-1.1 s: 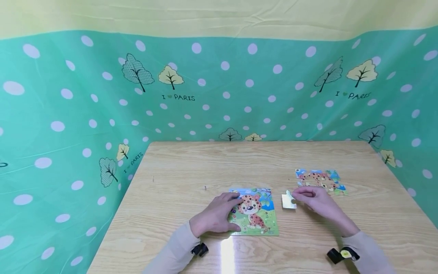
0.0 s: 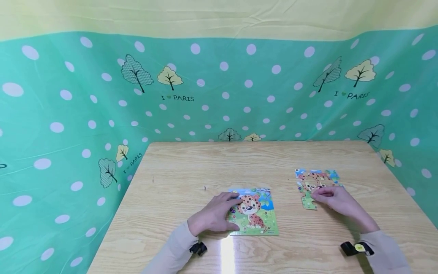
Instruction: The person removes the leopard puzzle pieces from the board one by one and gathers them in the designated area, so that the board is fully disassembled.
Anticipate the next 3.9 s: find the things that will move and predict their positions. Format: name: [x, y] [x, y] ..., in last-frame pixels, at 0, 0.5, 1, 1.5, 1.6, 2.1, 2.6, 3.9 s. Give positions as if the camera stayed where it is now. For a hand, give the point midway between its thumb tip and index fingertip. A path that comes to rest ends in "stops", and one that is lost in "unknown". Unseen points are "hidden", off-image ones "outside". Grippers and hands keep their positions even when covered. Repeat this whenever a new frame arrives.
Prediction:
leopard body puzzle piece: [257, 223] [257, 223] [257, 223] [257, 223] [257, 223] [257, 223] [255, 224] [253, 212]
leopard puzzle board: [252, 211] [252, 211] [252, 211] [252, 211] [252, 211] [252, 211] [252, 211] [249, 202]
right hand: [312, 196] [311, 194] [295, 198] [276, 205] [272, 206] [254, 216] [248, 226] [250, 217]

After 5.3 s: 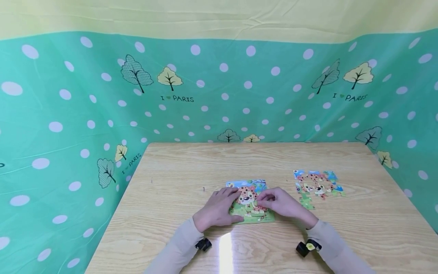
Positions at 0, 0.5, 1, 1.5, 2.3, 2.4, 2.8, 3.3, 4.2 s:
leopard body puzzle piece: [257, 210] [263, 206] [273, 203] [289, 198] [328, 199] [328, 200] [325, 202] stops
right hand: [255, 205] [263, 201] [273, 198] [289, 192] [327, 192] [329, 195] [325, 197] [319, 192] [271, 203]

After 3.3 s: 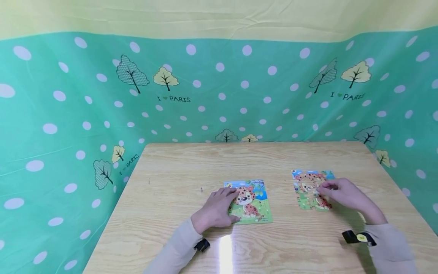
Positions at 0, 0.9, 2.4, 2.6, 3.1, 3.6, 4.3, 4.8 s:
leopard tail puzzle piece: [264, 212] [264, 212] [262, 211] [262, 211] [264, 212] [263, 212] [266, 208] [282, 201]
right hand: [317, 192] [268, 204] [256, 213] [256, 212] [259, 207] [259, 207] [266, 198] [281, 190]

